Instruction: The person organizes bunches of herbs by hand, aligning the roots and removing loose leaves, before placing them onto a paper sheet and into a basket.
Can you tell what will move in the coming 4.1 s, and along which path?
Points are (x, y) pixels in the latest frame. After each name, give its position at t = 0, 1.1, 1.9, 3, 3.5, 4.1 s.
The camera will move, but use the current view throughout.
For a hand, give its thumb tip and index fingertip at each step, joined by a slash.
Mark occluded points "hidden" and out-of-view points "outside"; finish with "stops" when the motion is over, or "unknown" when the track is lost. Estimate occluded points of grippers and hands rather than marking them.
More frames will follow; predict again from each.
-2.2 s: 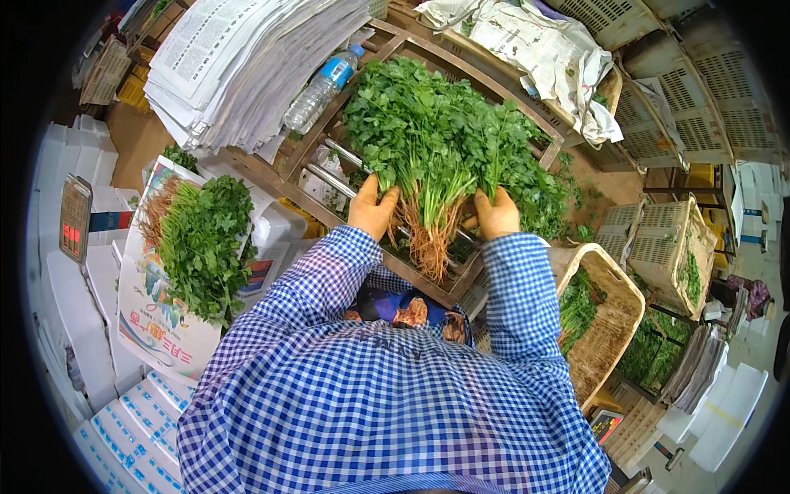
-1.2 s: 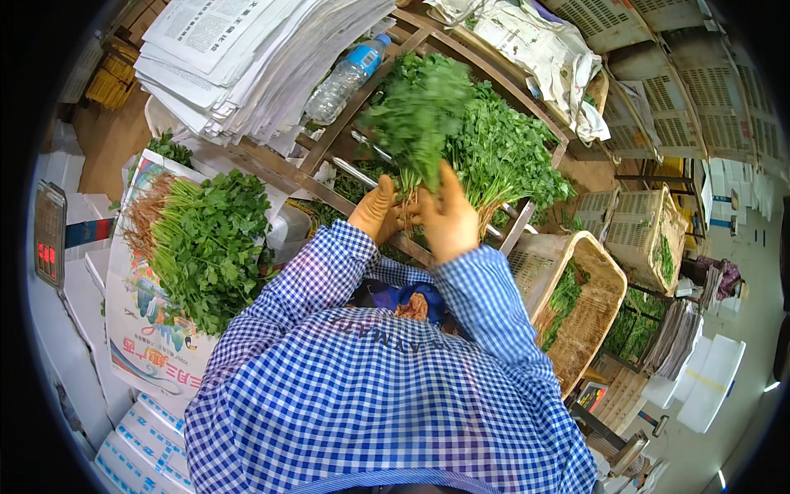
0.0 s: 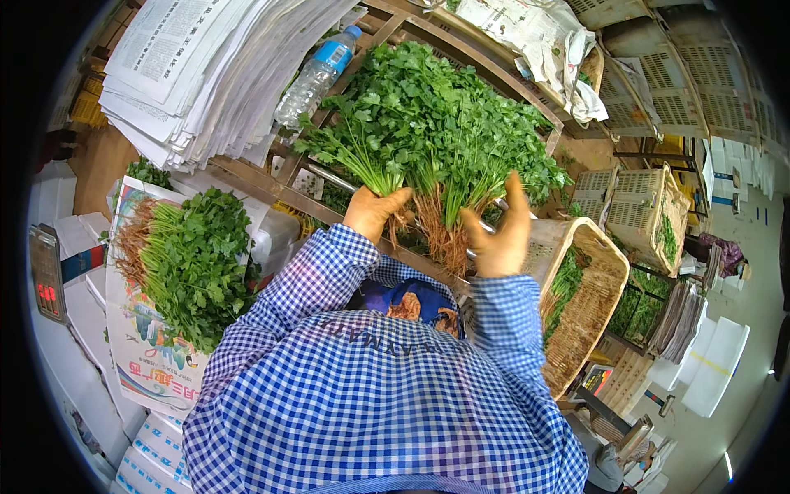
bunch of cilantro with roots: (360, 156) (396, 148) (364, 152) (327, 150) (323, 152) (347, 160)
left hand: (404, 189)/(403, 188) (419, 205)/(410, 201) (343, 187)/(385, 196) (318, 180)/(351, 191) (313, 182)/(344, 188) (362, 205)/(373, 209)
right hand: (466, 207)/(513, 175) (491, 182)/(513, 169) (371, 230)/(382, 197) (392, 193)/(403, 192) (369, 232)/(376, 232) (379, 226)/(377, 223)

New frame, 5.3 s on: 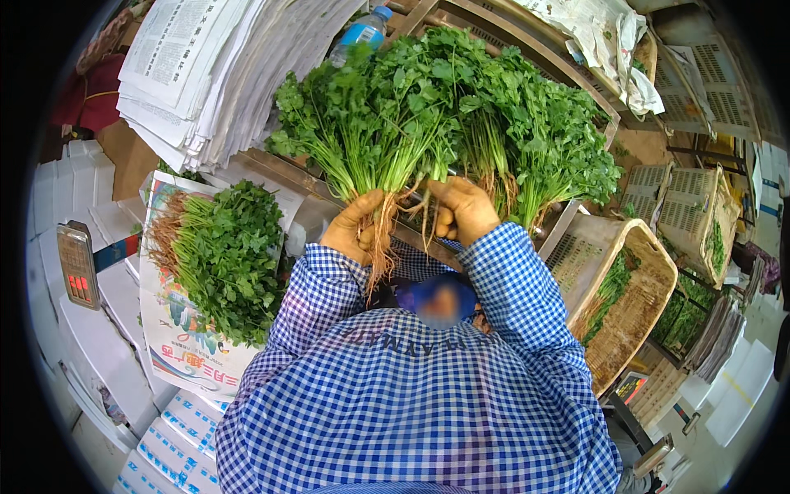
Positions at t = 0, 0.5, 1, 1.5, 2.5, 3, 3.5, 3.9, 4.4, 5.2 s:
bunch of cilantro with roots: (364, 148) (373, 149) (355, 148) (380, 155) (360, 162) (349, 149) (295, 143) (327, 158) (364, 160) (373, 145)
left hand: (372, 196)/(384, 201) (385, 199)/(406, 198) (366, 215)/(386, 218) (418, 215)/(416, 195) (394, 221)/(384, 201) (356, 217)/(354, 204) (284, 221)/(285, 219) (361, 222)/(355, 211) (399, 215)/(397, 202) (418, 198)/(419, 194)
right hand: (432, 184)/(428, 191) (435, 187)/(436, 193) (450, 198)/(451, 202) (428, 212)/(442, 212) (394, 235)/(405, 231) (369, 235)/(376, 225) (349, 228)/(348, 221) (372, 249)/(375, 225) (399, 242)/(407, 232) (444, 170)/(469, 138)

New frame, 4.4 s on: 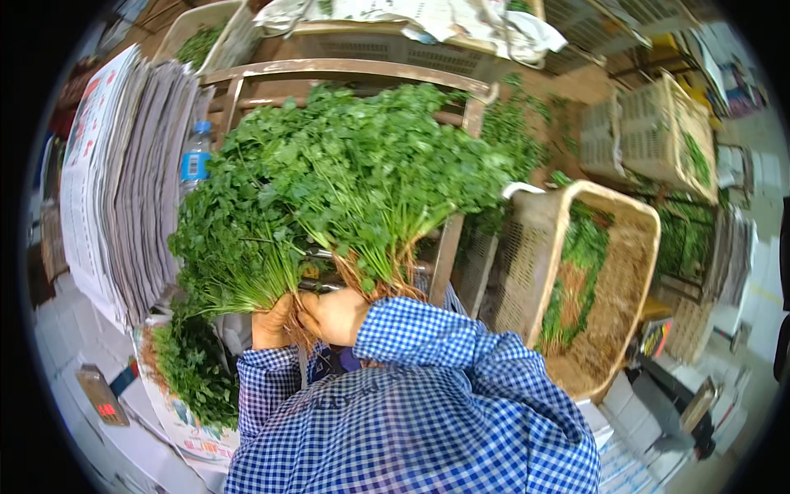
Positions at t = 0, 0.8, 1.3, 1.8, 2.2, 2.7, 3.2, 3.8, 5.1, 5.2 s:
bunch of cilantro with roots: (247, 257) (251, 238) (255, 239) (261, 236) (255, 239) (257, 238) (267, 237) (249, 236) stops
left hand: (288, 296)/(291, 280) (303, 272)/(308, 265) (306, 272)/(313, 269) (310, 273)/(319, 268) (306, 274)/(312, 268) (313, 274)/(316, 264) (315, 278)/(321, 265) (292, 284)/(306, 275) (280, 269)/(296, 261) (286, 263)/(300, 256)
right hand: (303, 315)/(311, 302) (292, 253)/(310, 207) (315, 281)/(324, 274) (536, 274)/(505, 233) (318, 278)/(328, 265) (322, 279)/(335, 274) (610, 176)/(610, 154) (357, 225)/(377, 208) (351, 229)/(378, 213) (352, 229)/(372, 222)

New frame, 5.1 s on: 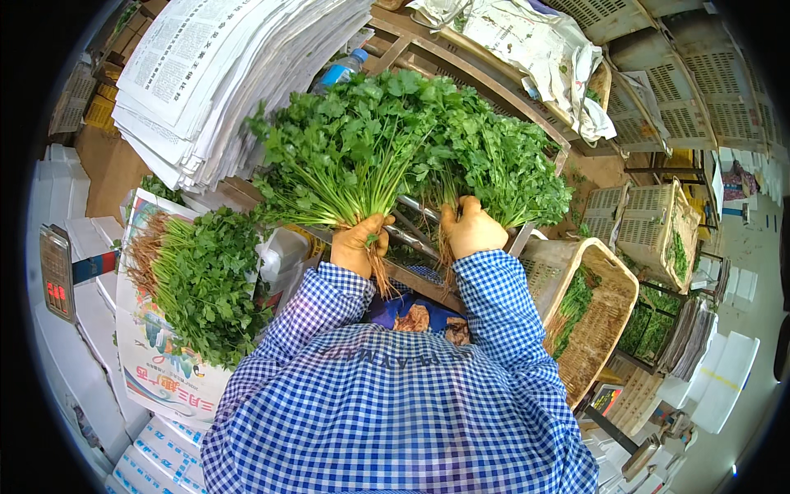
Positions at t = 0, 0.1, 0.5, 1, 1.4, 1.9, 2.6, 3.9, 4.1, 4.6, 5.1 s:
bunch of cilantro with roots: (346, 167) (348, 168) (348, 169) (347, 164) (366, 174) (367, 178) (363, 181) (394, 185) (399, 185) (396, 183) (379, 183)
left hand: (377, 214)/(384, 215) (380, 211)/(387, 213) (389, 213)/(388, 211) (392, 211)/(393, 206) (401, 226)/(404, 222) (404, 232)/(408, 226) (398, 227)/(401, 232) (429, 235)/(434, 239) (429, 230)/(433, 241) (427, 231)/(433, 237) (416, 234)/(421, 240)
right hand: (445, 206)/(466, 202) (451, 205)/(463, 206) (411, 211)/(440, 207) (427, 201)/(433, 209) (406, 231)/(413, 235) (412, 242)/(419, 236) (432, 216)/(442, 218) (447, 245)/(448, 246) (428, 251)/(433, 244) (459, 219)/(454, 225) (449, 222)/(454, 218)

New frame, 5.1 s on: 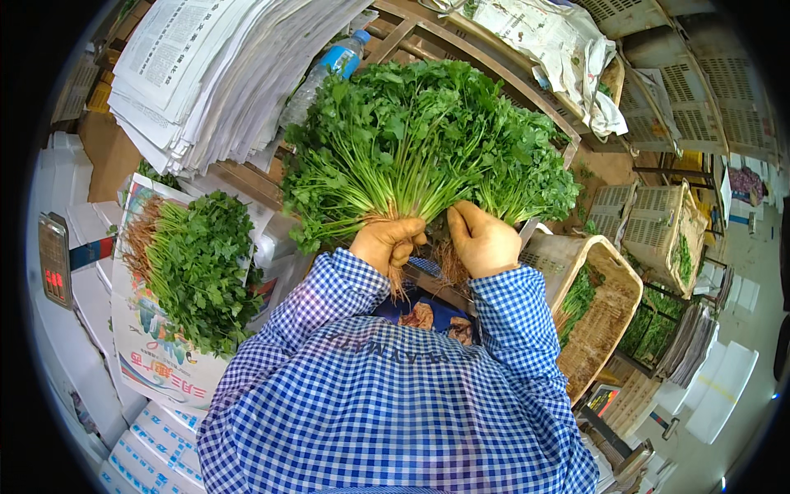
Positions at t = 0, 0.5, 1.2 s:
bunch of cilantro with roots: (380, 167) (361, 100) (357, 150)
left hand: (417, 222)/(422, 229) (364, 173)/(376, 176) (404, 210)/(410, 214)
right hand: (452, 211)/(458, 207) (455, 201)/(452, 191) (438, 216)/(449, 207)

